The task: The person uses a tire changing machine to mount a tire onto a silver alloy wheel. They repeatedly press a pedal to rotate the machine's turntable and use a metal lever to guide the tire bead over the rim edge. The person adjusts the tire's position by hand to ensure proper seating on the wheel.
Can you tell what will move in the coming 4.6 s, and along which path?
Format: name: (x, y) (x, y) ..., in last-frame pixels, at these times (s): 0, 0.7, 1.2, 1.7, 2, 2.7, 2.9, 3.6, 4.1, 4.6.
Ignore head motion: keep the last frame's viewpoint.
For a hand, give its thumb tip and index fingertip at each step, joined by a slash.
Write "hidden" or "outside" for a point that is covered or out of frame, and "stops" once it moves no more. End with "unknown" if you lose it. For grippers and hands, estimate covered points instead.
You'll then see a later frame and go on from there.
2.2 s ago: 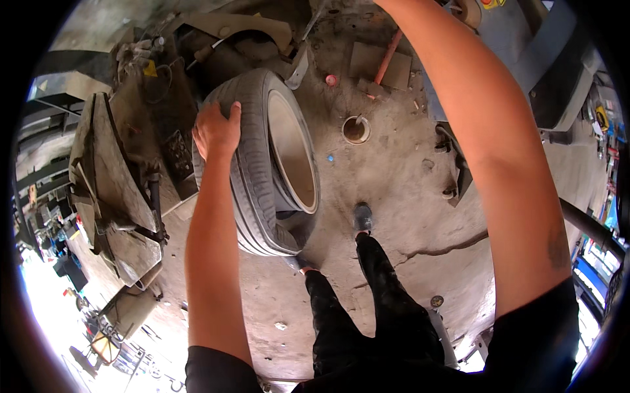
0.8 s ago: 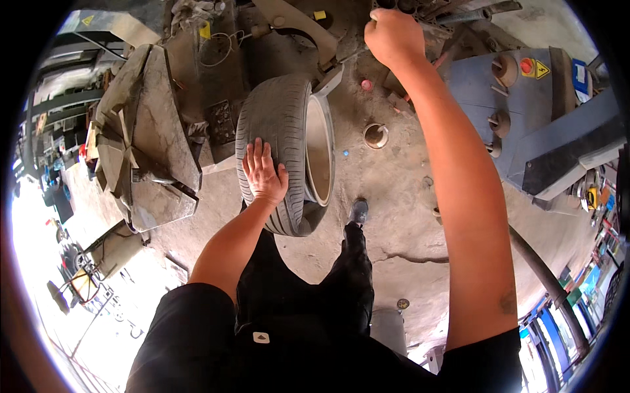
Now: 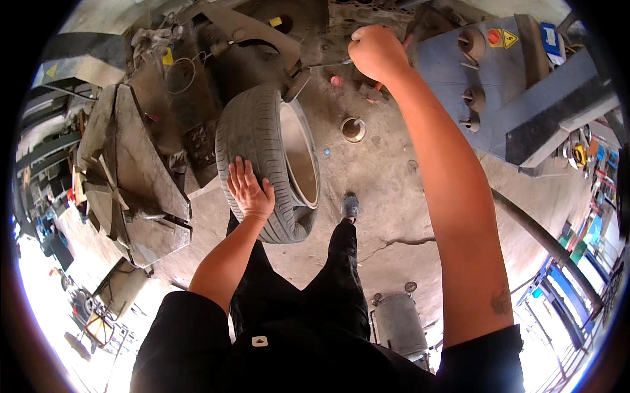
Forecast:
tire on silver alloy wheel: (269, 162) (277, 163) (281, 171) (284, 177) (280, 177) (260, 177) (258, 180) (267, 189) (299, 202) (300, 212)
bead breaker arm with lever handle: (298, 69) (299, 70) (255, 46) (266, 89) (266, 89) (266, 89) (263, 90) (290, 71) (279, 81) (264, 98)
left hand: (264, 178)/(247, 160) (262, 178)/(247, 161) (264, 176)/(247, 160) (256, 168)/(241, 154) (258, 164)/(243, 150) (277, 170)/(259, 157) (281, 170)/(264, 156) (296, 207)/(282, 194) (359, 241)/(351, 230) (295, 242)/(286, 238)
right hand: (355, 47)/(357, 48) (343, 46)/(343, 48) (297, 74)/(307, 71) (367, 263)/(369, 261) (369, 252)/(372, 245) (310, 107)/(314, 100) (325, 107)/(324, 105) (391, 112)/(386, 104) (379, 121)/(383, 111) (355, 177)/(355, 165)

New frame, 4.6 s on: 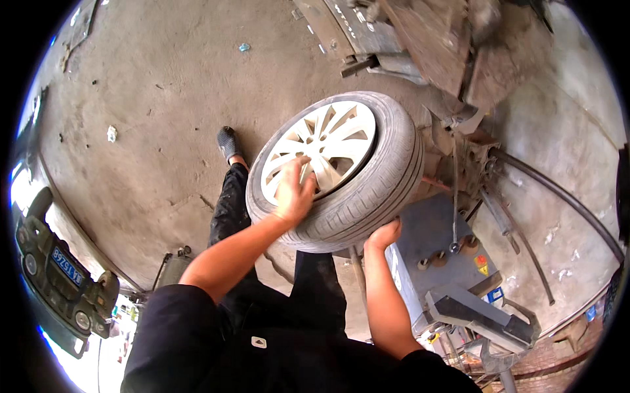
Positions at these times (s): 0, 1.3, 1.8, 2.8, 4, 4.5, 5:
tire on silver alloy wheel: (335, 169) (298, 164) (167, 195) hidden hidden hidden hidden
left hand: (313, 187)/(309, 170) (280, 212)/(274, 207) (199, 252)/(187, 239) unknown
right hand: (395, 218)/(394, 209) (306, 165)/(309, 157) (183, 258)/(178, 234) unknown

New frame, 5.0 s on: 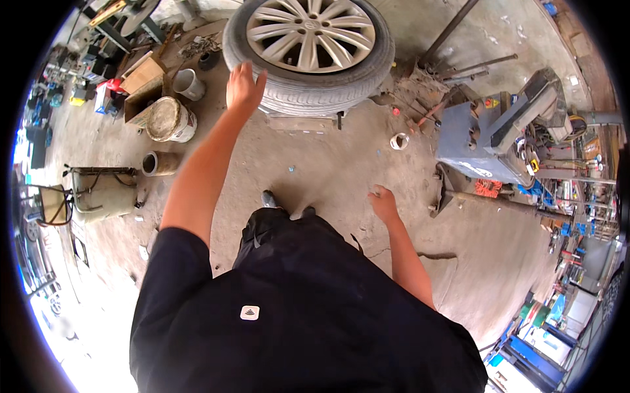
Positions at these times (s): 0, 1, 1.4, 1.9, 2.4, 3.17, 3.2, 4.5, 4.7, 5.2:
left hand: (264, 76)/(247, 66) (273, 61)/(259, 51) (274, 60)/(259, 50) (247, 32)/(228, 31) (235, 20)/(221, 34) stops
right hand: (368, 193)/(375, 184) (376, 210)/(383, 206) (365, 197)/(370, 194) (383, 38)/(396, 48) (379, 38)/(392, 43) (381, 31)/(390, 40) stops

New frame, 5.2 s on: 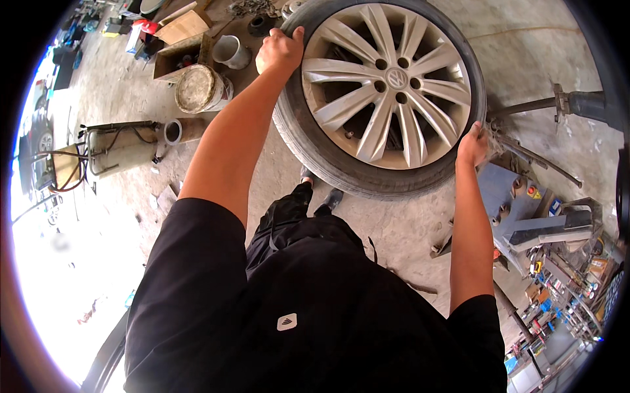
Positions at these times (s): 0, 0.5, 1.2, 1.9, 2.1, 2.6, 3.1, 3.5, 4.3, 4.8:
tire on silver alloy wheel: (382, 93) (383, 94) (380, 97) (381, 91) (381, 90) (381, 92) (381, 86) (379, 86) (373, 61) (379, 67)
left hand: (301, 28)/(277, 39) (302, 30)/(277, 39) (302, 30)/(278, 39) (300, 1)/outside outside unknown
right hand: (478, 121)/(482, 129) (477, 122)/(483, 130) (476, 126)/(480, 134) (475, 128)/(481, 137) (478, 129)/(482, 139) (475, 130)/(480, 141) (336, 152)/(339, 148) (293, 177)/(298, 178) (256, 112)/(256, 101) (252, 121)/(259, 118)

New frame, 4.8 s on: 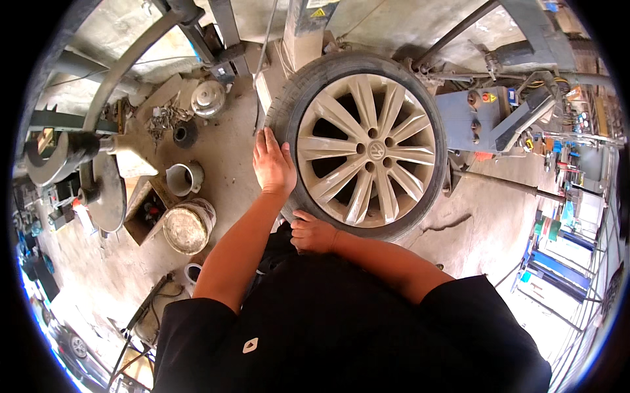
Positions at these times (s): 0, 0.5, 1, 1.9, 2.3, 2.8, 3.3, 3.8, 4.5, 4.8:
tire on silver alloy wheel: (358, 147) (331, 184) (321, 192) (334, 185) (349, 186) (344, 184) (349, 180) stops
left hand: (287, 142)/(268, 126) (242, 230)/(236, 226) (288, 302)/(284, 303) (275, 306)/(274, 307) (263, 298)/(266, 297) (272, 313)/(273, 312) (269, 303)/(270, 302) stops
right hand: (300, 249)/(302, 243) (299, 236)/(294, 233) (314, 228)/(312, 222) (317, 222)/(315, 218) (327, 220)/(327, 216) stops

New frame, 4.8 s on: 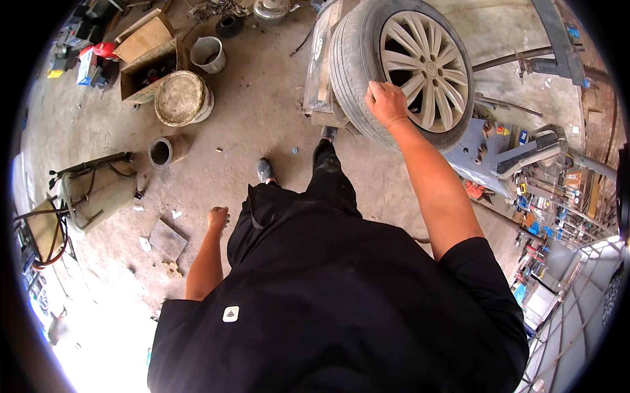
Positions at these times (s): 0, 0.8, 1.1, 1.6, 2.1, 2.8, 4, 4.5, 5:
tire on silver alloy wheel: (404, 75) (401, 75) (404, 77) (419, 77) (402, 72) (417, 74) (412, 76) (403, 75) (398, 74)
left hand: (227, 207)/(227, 210) (213, 220)/(214, 222) (224, 228)/(225, 230) (225, 183)/(225, 185) (322, 92)/(311, 90) (358, 73)/(329, 63) (352, 72)/(326, 61) (301, 121)/(290, 116) (228, 244)/(227, 248)
right hand: (369, 90)/(373, 90) (366, 88)/(371, 88) (367, 89)/(371, 90) (426, 128)/(430, 125) (453, 137)/(443, 134) (453, 137)/(444, 140) (452, 136)/(445, 142) (454, 137)/(455, 148) (451, 133)/(451, 144)

